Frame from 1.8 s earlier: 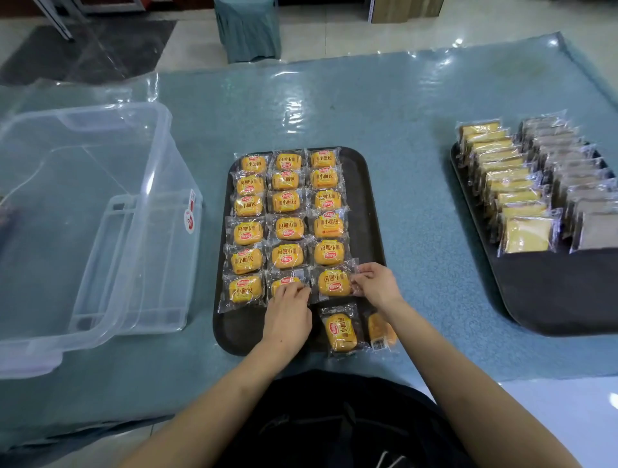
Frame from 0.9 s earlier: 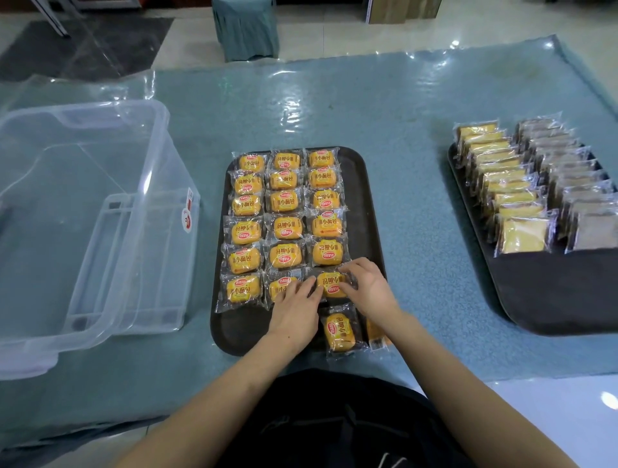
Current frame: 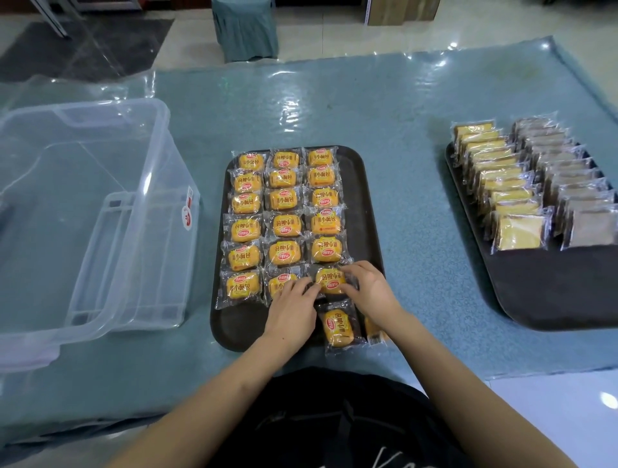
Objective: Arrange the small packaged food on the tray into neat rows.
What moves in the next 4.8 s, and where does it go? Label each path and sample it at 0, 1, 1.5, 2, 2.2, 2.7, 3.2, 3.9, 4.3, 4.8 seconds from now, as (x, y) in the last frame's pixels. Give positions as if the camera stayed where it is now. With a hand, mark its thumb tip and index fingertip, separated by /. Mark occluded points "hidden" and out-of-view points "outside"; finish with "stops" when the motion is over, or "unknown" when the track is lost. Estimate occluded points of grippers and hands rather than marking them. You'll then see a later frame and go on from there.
yellow wrapped mini bread: (337, 327) (331, 328) (307, 323) (282, 319) stops
left hand: (309, 303)/(318, 280) (334, 330)/(319, 308) (294, 322)/(288, 303) (266, 322)/(253, 309) (265, 322)/(254, 309) (269, 328)/(262, 312) (263, 332)/(262, 310) (273, 336)/(271, 309) (270, 337)/(268, 311) (269, 335)/(265, 312)
right hand: (342, 284)/(343, 267) (337, 324)/(337, 314) (315, 314)/(320, 293) (298, 316)/(304, 314) (295, 318)/(304, 317) (300, 315)/(308, 312) (298, 316)/(307, 314) (298, 329)/(305, 311) stops

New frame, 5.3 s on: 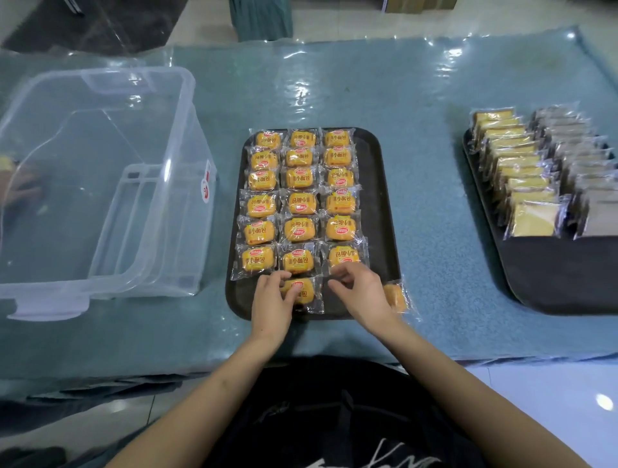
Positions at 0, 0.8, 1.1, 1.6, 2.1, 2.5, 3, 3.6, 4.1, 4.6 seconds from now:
yellow wrapped mini bread: (395, 298) (392, 299) (389, 295) (360, 277) (354, 277) (351, 284) (348, 293) stops
left hand: (298, 284)/(290, 274) (380, 311)/(386, 297) (384, 312)/(386, 292) (357, 283)/(352, 270) (339, 273)/(338, 274) (327, 280)/(325, 278) (312, 292)/(309, 277) (312, 291)/(311, 277) (315, 275)/(313, 262) (306, 273)/(308, 254)
right hand: (333, 283)/(333, 275) (406, 297)/(410, 296) (400, 292)/(406, 288) (380, 277)/(378, 270) (367, 271)/(363, 269) (360, 279)/(368, 283) (354, 286)/(370, 287) (357, 286)/(373, 283) (359, 267)/(369, 257) (354, 261)/(360, 248)

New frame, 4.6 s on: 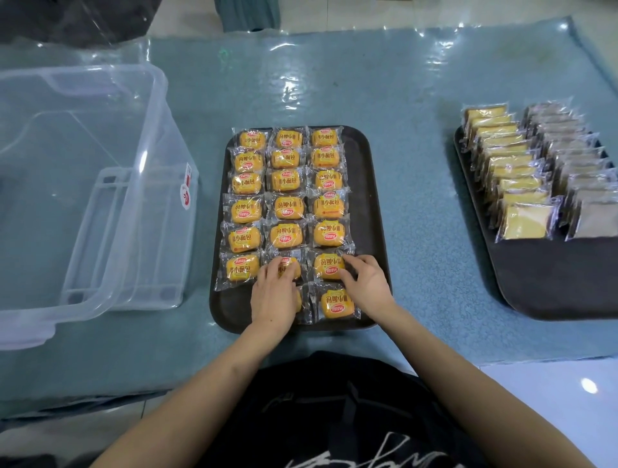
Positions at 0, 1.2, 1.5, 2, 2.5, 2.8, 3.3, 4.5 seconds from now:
left hand: (291, 283)/(293, 262) (284, 311)/(290, 283) (285, 311)/(288, 283) (286, 309)/(287, 286) (281, 291)/(286, 271) (278, 286)/(289, 254) (281, 268)/(289, 233) (294, 231)/(291, 209)
right hand: (341, 269)/(347, 254) (334, 314)/(332, 291) (333, 315)/(332, 292) (333, 314)/(332, 291) (331, 289)/(332, 272) (324, 275)/(325, 252) (331, 253)/(328, 237) (322, 226)/(323, 208)

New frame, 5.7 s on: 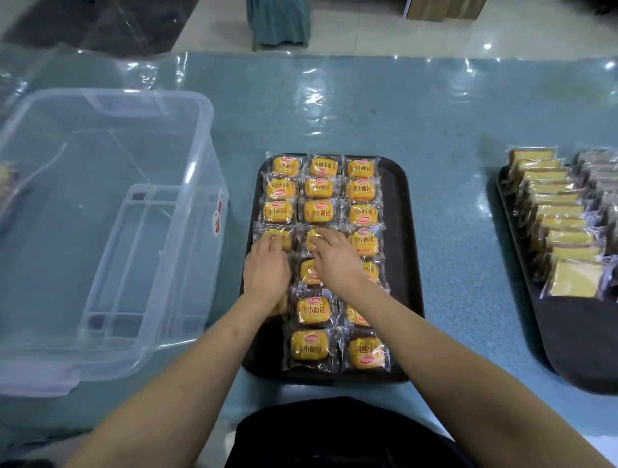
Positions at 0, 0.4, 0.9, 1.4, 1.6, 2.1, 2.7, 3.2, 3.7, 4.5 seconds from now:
left hand: (283, 254)/(279, 236) (273, 261)/(267, 235) (259, 266)/(255, 250) (255, 273)/(252, 253) (254, 271)/(252, 252) (259, 263)/(259, 233) (246, 264)/(243, 259) (245, 264)/(242, 258) (248, 271)/(252, 253) (249, 299)/(243, 283)
right hand: (319, 254)/(314, 240) (289, 259)/(280, 234) (278, 242)/(271, 225) (273, 243)/(268, 229) (273, 245)/(268, 226) (285, 252)/(281, 232) (296, 257)/(297, 251) (287, 266)/(290, 253) (281, 276)/(287, 254) (279, 308)/(285, 284)

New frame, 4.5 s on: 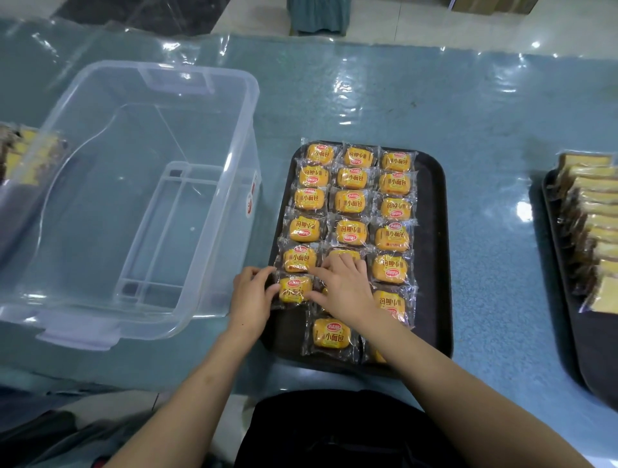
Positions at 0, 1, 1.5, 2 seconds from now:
left hand: (276, 281)/(271, 265) (271, 296)/(271, 266) unknown
right hand: (306, 294)/(313, 271) (304, 301)/(313, 274) (308, 297)/(311, 274) (331, 289)/(330, 276)

